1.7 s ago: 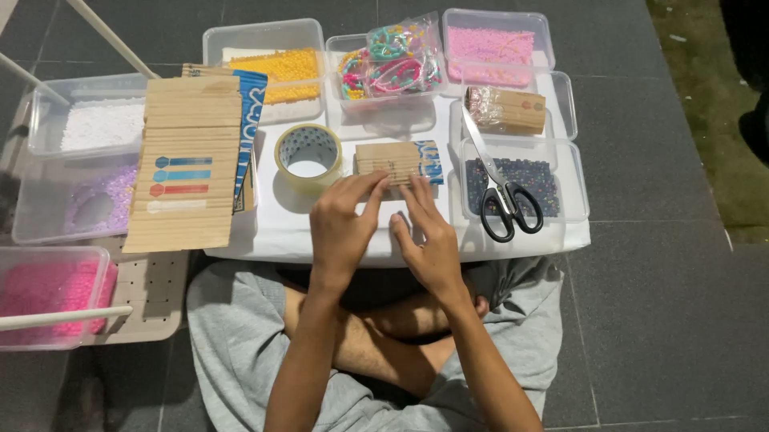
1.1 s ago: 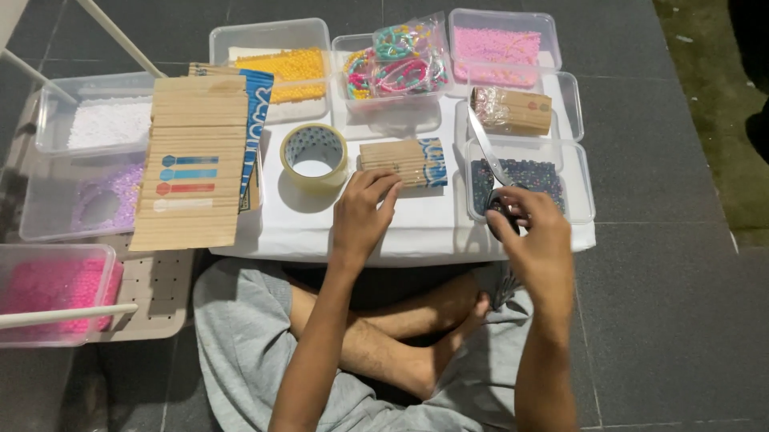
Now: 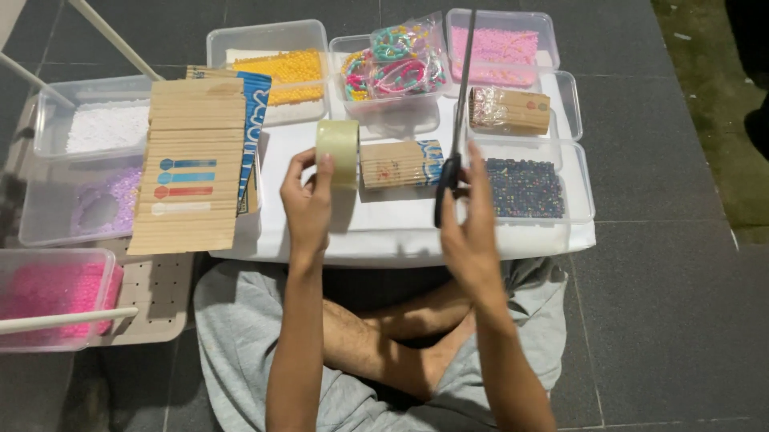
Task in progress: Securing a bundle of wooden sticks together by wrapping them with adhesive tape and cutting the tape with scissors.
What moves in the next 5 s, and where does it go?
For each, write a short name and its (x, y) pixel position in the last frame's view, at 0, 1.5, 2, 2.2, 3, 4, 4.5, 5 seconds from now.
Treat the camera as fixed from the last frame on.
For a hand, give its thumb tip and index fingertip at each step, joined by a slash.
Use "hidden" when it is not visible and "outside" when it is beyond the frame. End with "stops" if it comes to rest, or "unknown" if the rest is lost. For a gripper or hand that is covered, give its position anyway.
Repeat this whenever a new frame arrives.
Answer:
roll of clear adhesive tape: (338, 154) (346, 166) (343, 170) (354, 167) (354, 164) (352, 166) stops
black-handled scissors: (457, 146) (363, 175) (362, 178) (376, 172) (382, 171) (383, 173) (395, 176) (396, 175)
left hand: (329, 157)/(326, 148) (342, 149)/(334, 147) (335, 154)/(328, 157) (343, 149)/(343, 162) (364, 168)/(361, 176) (372, 167)/(373, 166) (371, 175)/(380, 167) (390, 185)/(391, 177)
right hand: (442, 194)/(468, 140) (344, 204)/(369, 178) (345, 207)/(367, 181) (349, 195)/(373, 177) (352, 192)/(374, 178) (350, 195)/(379, 178) (356, 193)/(384, 185) (361, 187)/(386, 179)

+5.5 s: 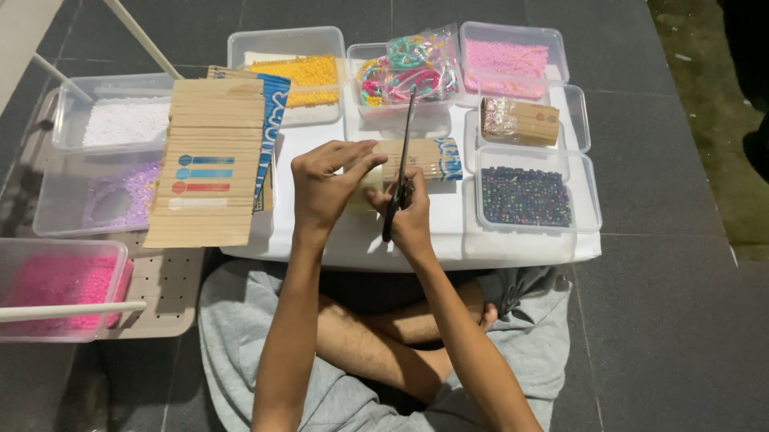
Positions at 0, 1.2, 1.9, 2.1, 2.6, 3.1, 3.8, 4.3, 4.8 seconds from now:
black-handled scissors: (400, 175) (398, 178) (403, 176) (402, 178) (400, 192) (463, 183) (434, 169) (426, 169) (421, 165)
left hand: (387, 158)/(380, 143) (362, 167)/(358, 155) (388, 169)/(371, 176) (376, 179)/(369, 163) (361, 152)/(364, 152) (373, 156)/(369, 156) (370, 155)/(365, 157) (367, 152)/(360, 156) (375, 155)/(366, 158)
right hand: (362, 191)/(391, 184) (360, 194)/(389, 186) (364, 191)/(392, 184) (361, 192)/(390, 186) (356, 229)/(390, 192) (460, 230)/(469, 172) (429, 200)/(428, 153) (431, 196)/(422, 164) (414, 218)/(426, 165)

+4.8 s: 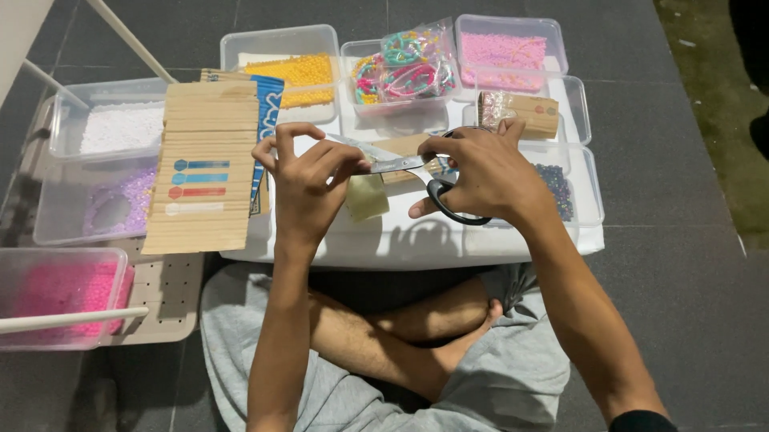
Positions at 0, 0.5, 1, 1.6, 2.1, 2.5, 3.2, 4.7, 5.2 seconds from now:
roll of clear adhesive tape: (365, 196) (356, 188) (300, 157) (305, 166) stops
black-handled scissors: (421, 164) (418, 161) (448, 147) (379, 193) (375, 214) stops
ribbed brown bundle with blue print: (413, 157) (413, 157) (413, 157) (413, 157) (413, 157) (413, 157) (413, 157) (420, 188) (422, 188)
left hand: (374, 156)/(365, 159) (364, 149)/(313, 95) (341, 182)/(320, 113) (349, 152)/(331, 116) (391, 170)/(383, 153) (414, 187)/(409, 172) (396, 166)/(391, 140) (411, 202)/(376, 144) (400, 190)/(381, 153)
right hand: (415, 218)/(426, 164) (432, 175)/(422, 154) (442, 195)/(460, 164) (381, 217)/(393, 193) (389, 208)/(383, 205) (417, 180)/(417, 172) (440, 199)/(435, 201) (422, 156)/(421, 157) (393, 164)/(398, 162)

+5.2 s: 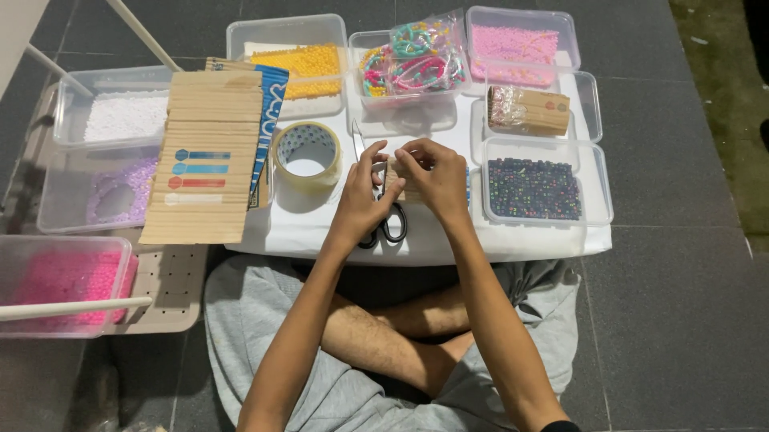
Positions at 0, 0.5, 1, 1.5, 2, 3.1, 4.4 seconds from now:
roll of clear adhesive tape: (308, 157) (308, 157) (308, 157) (308, 157) (308, 157) (341, 163) (348, 149)
left hand: (403, 183)/(385, 144) (403, 183)/(383, 155) (402, 186)/(381, 164) (392, 187)/(391, 166) (373, 181)/(387, 151) (353, 159)/(350, 160) (357, 124)/(364, 116)
right hand: (396, 155)/(401, 154) (393, 162)/(404, 151) (396, 165)/(389, 159) (406, 178)/(399, 157) (395, 148)/(394, 150) (349, 188)/(347, 185) (348, 184)/(360, 175)

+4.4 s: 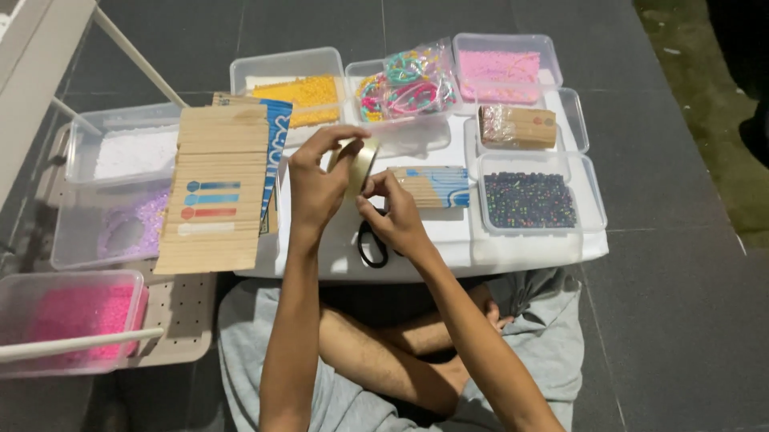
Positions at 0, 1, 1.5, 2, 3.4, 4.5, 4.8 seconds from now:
roll of clear adhesive tape: (353, 168) (349, 181) (338, 191) (336, 190) (345, 206) (347, 200) (350, 178)
black-handled scissors: (373, 222) (373, 222) (363, 216) (367, 212) (427, 188) (422, 188) (428, 180)
left hand: (364, 144)/(370, 136) (355, 150)/(360, 143) (350, 157)/(351, 155) (350, 153)/(345, 149) (368, 160)/(363, 158) (349, 144)/(338, 141) (383, 195)/(302, 109)
right hand: (355, 201)/(366, 191) (357, 201)/(362, 200) (364, 223)/(369, 205) (372, 251)/(381, 203) (429, 235)/(441, 183) (434, 210)/(430, 179) (442, 210)/(444, 176)

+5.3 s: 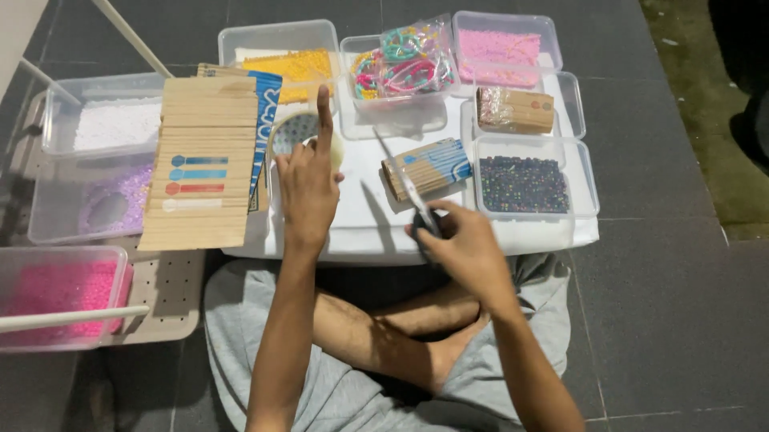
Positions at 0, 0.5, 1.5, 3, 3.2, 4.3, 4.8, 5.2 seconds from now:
black-handled scissors: (417, 202) (371, 192) stops
left hand: (337, 173)/(323, 94) (361, 145)/(346, 114) (389, 158)/(374, 125) (408, 173)/(386, 123) (411, 172)/(391, 123) (404, 172)/(394, 126) (406, 173)/(395, 137) (405, 167)/(398, 159)
right hand: (410, 238)/(418, 209) (366, 214)/(381, 191) (387, 175)/(387, 169) (420, 142)/(421, 141) (420, 143)/(422, 144) (405, 155)/(415, 121) (421, 167)/(407, 153) (413, 167)/(403, 158)

